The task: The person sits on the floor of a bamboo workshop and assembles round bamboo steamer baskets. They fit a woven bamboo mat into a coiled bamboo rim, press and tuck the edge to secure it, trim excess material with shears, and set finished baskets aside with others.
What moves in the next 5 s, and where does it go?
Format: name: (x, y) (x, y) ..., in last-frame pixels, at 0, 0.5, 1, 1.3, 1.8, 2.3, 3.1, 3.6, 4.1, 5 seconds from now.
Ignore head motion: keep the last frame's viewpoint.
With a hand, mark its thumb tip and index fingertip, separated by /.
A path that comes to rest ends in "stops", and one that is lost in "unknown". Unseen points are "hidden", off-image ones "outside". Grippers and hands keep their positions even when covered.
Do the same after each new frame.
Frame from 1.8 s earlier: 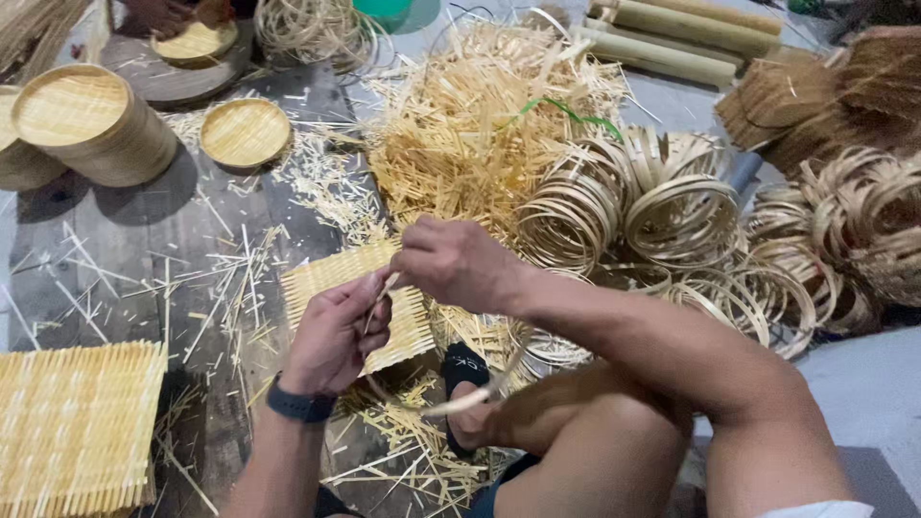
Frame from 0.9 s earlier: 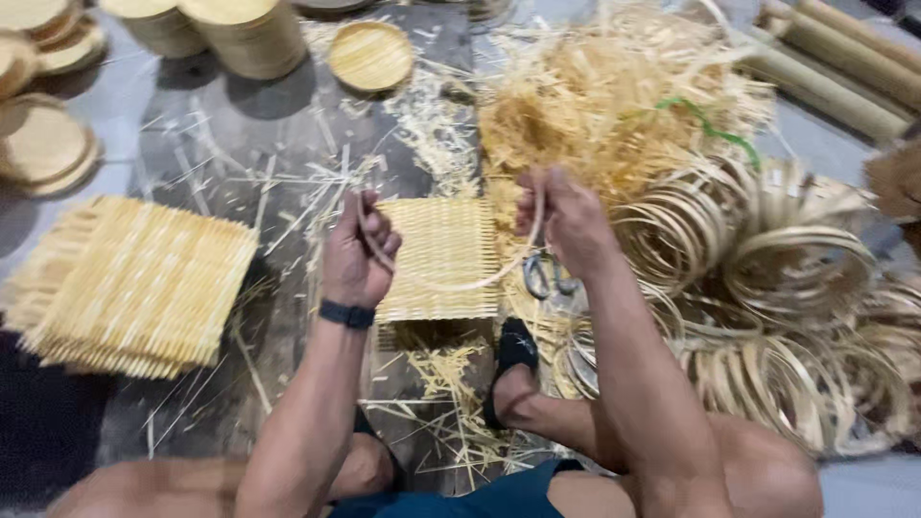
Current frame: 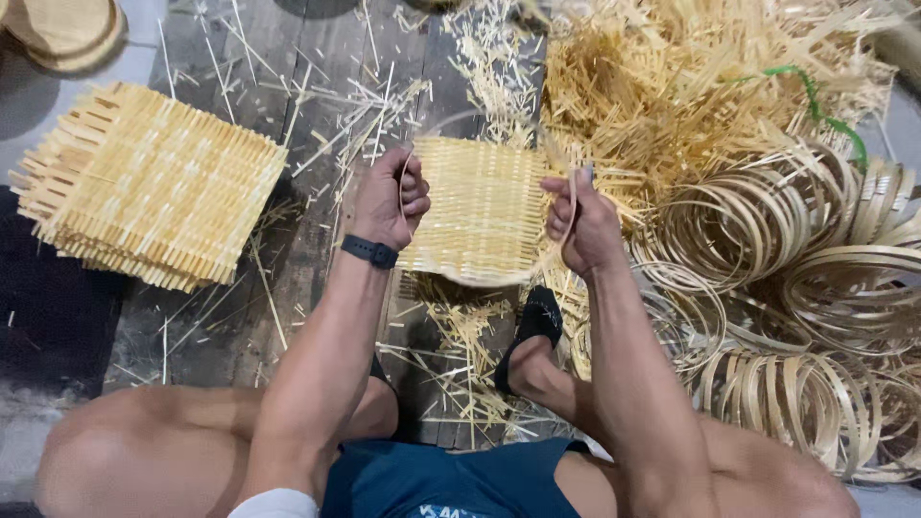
thin bamboo rim hoop: (486, 199) (472, 211) (469, 214) (464, 222) (456, 230) (472, 225) (473, 220) (474, 213) (472, 215) (466, 211)
left hand: (410, 145)/(410, 166) (420, 198)/(415, 195) (419, 202)/(412, 196) (421, 207)/(413, 203) (415, 214)/(407, 210) (472, 161)/(472, 157) (473, 156)/(471, 161) (476, 145)/(465, 160) (478, 151)/(465, 165) (424, 173)/(418, 188)
right hand: (583, 174)/(551, 188) (525, 210)/(531, 206) (521, 216)/(526, 212) (516, 215)/(522, 212) (516, 226)/(520, 227) (432, 273)/(446, 217) (436, 268)/(439, 230) (493, 160)/(489, 162) (505, 158)/(504, 188) (431, 151)/(458, 169)

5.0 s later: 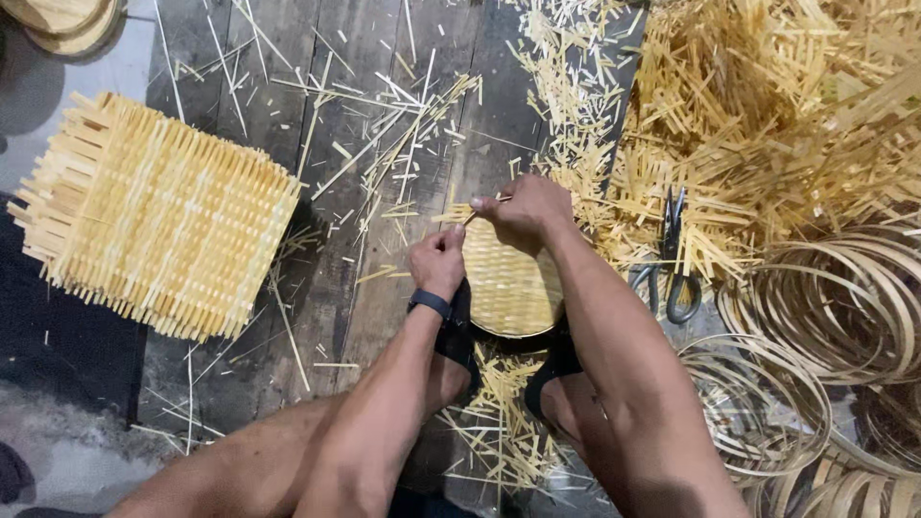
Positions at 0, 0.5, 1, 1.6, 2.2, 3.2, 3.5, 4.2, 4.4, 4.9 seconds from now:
thin bamboo rim hoop: (511, 270) (505, 273) (548, 275) (536, 293) (522, 282) (516, 289) stops
woven bamboo mat: (511, 273) (506, 275) (552, 282) (538, 294) (523, 283) (516, 289) (526, 299) (526, 299) (526, 299) (517, 290)
round wooden mold with handle: hidden hidden (551, 262) (540, 291) (526, 285) (521, 292) (523, 296) (523, 296) (523, 296) (518, 289)
dark metal shears: (669, 262) (669, 262) (669, 262) (656, 273) (682, 323) (607, 311) (620, 310) (586, 281) (594, 289) (598, 283)
left hand: (462, 219)/(455, 230) (459, 225)/(461, 226) (521, 323)/(535, 311) (566, 321)/(542, 250) (533, 327)/(547, 265) (533, 333)/(543, 285) (451, 302)/(403, 262) (377, 300)/(328, 284) (415, 297)/(349, 269) (541, 306)/(542, 255)
right hand: (471, 204)/(505, 219) (478, 205)/(514, 185) (681, 351)/(696, 353) (637, 306)/(668, 292) (628, 341)/(626, 348) (588, 334)/(598, 351) (608, 330)/(643, 319) (603, 305)/(632, 288) (619, 309)/(623, 296) (614, 306)/(631, 288)

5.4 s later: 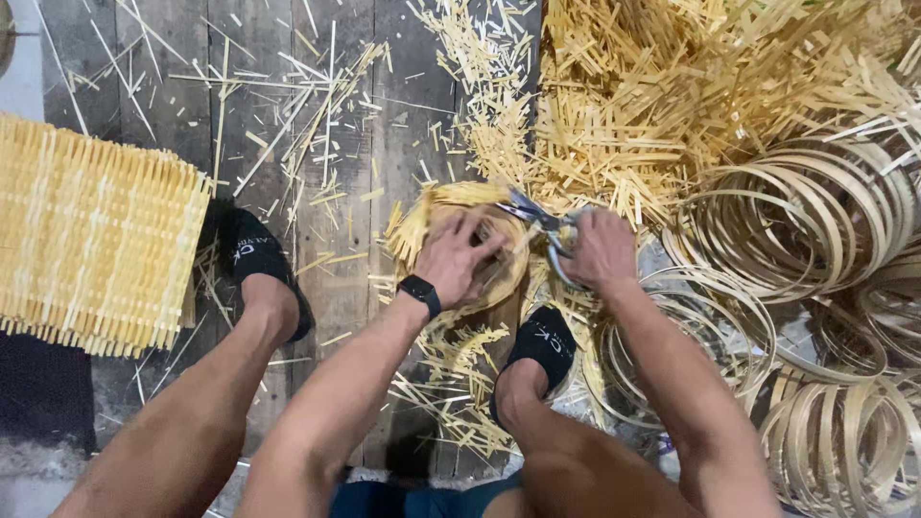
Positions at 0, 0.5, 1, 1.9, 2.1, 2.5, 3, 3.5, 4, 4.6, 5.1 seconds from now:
thin bamboo rim hoop: (465, 252) (468, 250) (460, 252) (469, 254) (463, 254) (460, 251) (462, 254) (460, 256) (460, 260) (473, 287) (477, 256)
woven bamboo mat: (462, 252) (465, 250) (460, 249) (468, 251) (463, 253) (459, 251) (462, 254) (459, 256) (460, 260) (472, 286) (476, 256)
round wooden mold with handle: (468, 255) (468, 253) (463, 255) (470, 257) (466, 257) (463, 252) (465, 258) (464, 261) (460, 267) (471, 304) (482, 288)
dark metal shears: (550, 227) (538, 224) (555, 230) (540, 219) (550, 229) (545, 227) (528, 220) (527, 222) (602, 204) stops
left hand: (481, 280)/(502, 235) (503, 270)/(487, 212) (474, 294)/(501, 240) (486, 286)/(482, 218) (478, 292)/(494, 226) (496, 275)/(464, 212) (489, 294)/(484, 230) (468, 311)/(494, 255) (465, 207)/(444, 187) (480, 234)/(479, 229) (455, 258)/(458, 224)
right hand: (558, 239)/(580, 224) (561, 244)/(587, 225) (552, 243)/(578, 218) (569, 238)/(589, 215) (565, 240)/(577, 228) (557, 237)/(574, 216) (553, 246)/(580, 215) (547, 245)/(570, 225) (590, 237)/(641, 206) (504, 257)/(504, 250) (510, 258)/(513, 219)

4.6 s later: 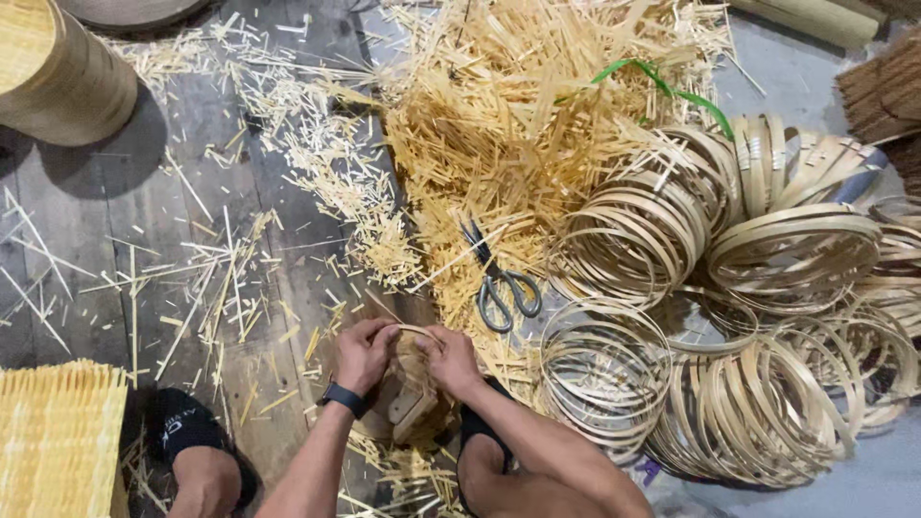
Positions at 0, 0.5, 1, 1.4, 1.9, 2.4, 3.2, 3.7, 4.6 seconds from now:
thin bamboo rim hoop: (403, 377) (387, 346) (386, 338) (375, 341) (377, 322) (365, 326) (377, 312) (335, 323) hidden
woven bamboo mat: (403, 377) (387, 346) (386, 335) (375, 341) (377, 322) (364, 322) (376, 309) (335, 323) hidden
round wooden mold with handle: (409, 394) (404, 373) (390, 357) (380, 364) (382, 344) (377, 336) (385, 328) (393, 331) (389, 311)
left hand: (393, 328)/(392, 323) (366, 354)/(361, 325) (338, 340)/(341, 322) (363, 340)/(367, 322) (357, 327)/(350, 306) (344, 317)/(341, 306) (359, 295)/(358, 296) (287, 299)/(289, 298) (324, 318)/(336, 312)
right hand: (421, 340)/(421, 334) (415, 338)/(405, 304) (415, 323)/(402, 295) (388, 340)/(374, 317) (399, 318)/(392, 293) (411, 322)/(435, 294) (388, 346)/(407, 301) (402, 360)/(419, 294) (445, 307)/(427, 307)

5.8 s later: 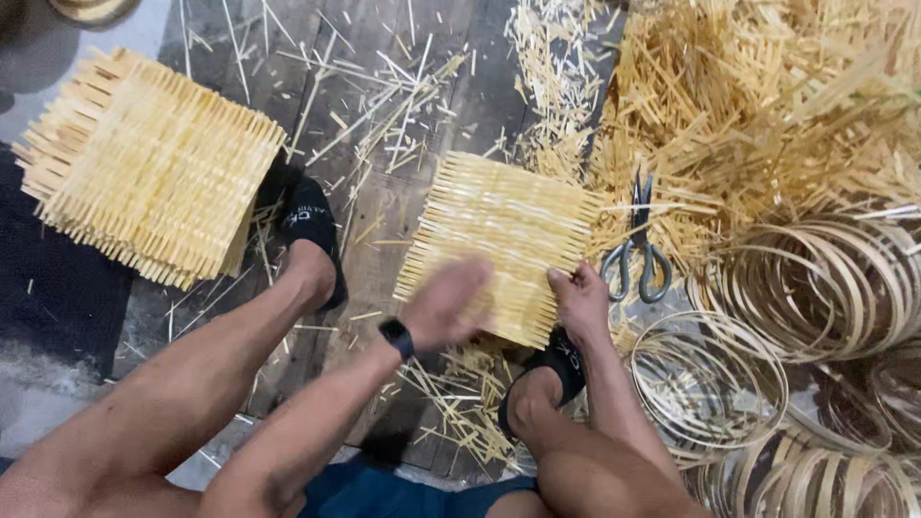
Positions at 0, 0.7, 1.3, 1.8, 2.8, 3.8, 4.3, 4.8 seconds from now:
woven bamboo mat: (497, 248) (476, 266) (490, 263) stops
thin bamboo rim hoop: hidden hidden hidden (860, 480) (656, 489) (526, 317) (527, 252) (518, 320)
bunch of thin bamboo hoops: (708, 383) (708, 383) (684, 423) (852, 491) (806, 449) stops
left hand: (481, 305)/(483, 266) (418, 245)/(390, 218) (410, 219)/(385, 193) (413, 224)/(391, 198) (660, 235)/(607, 328) (477, 206)/(463, 243) (417, 177)/(422, 215) (438, 199)/(442, 238)
right hand: (548, 270)/(551, 266) (735, 312)/(770, 313) (699, 409)/(775, 386) outside (656, 363)/(668, 353) (666, 252)/(656, 292) (698, 281)/(631, 275) (695, 280)/(626, 297)

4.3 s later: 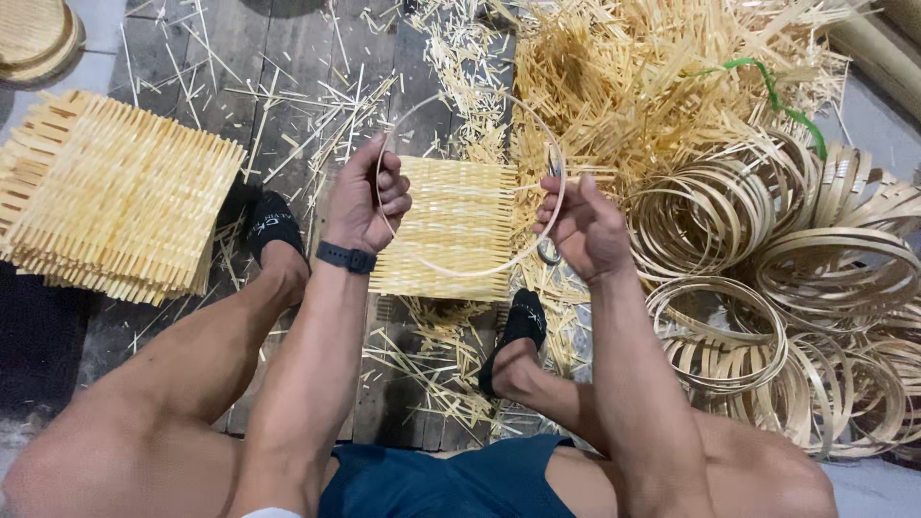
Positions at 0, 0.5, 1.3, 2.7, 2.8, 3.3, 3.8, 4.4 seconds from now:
thin bamboo rim hoop: (471, 181) (474, 234) (477, 242) (440, 230) (439, 232) (440, 235) stops
left hand: (377, 138)/(386, 166) (396, 151)/(404, 182) (417, 174)/(418, 203) (385, 222)/(379, 216) (385, 225)/(380, 220) stops
right hand: (592, 176)/(549, 187) (587, 166)/(548, 197) (557, 176)/(565, 210) (494, 226)/(496, 212) (496, 228)/(498, 216) (496, 229)/(501, 223) stops

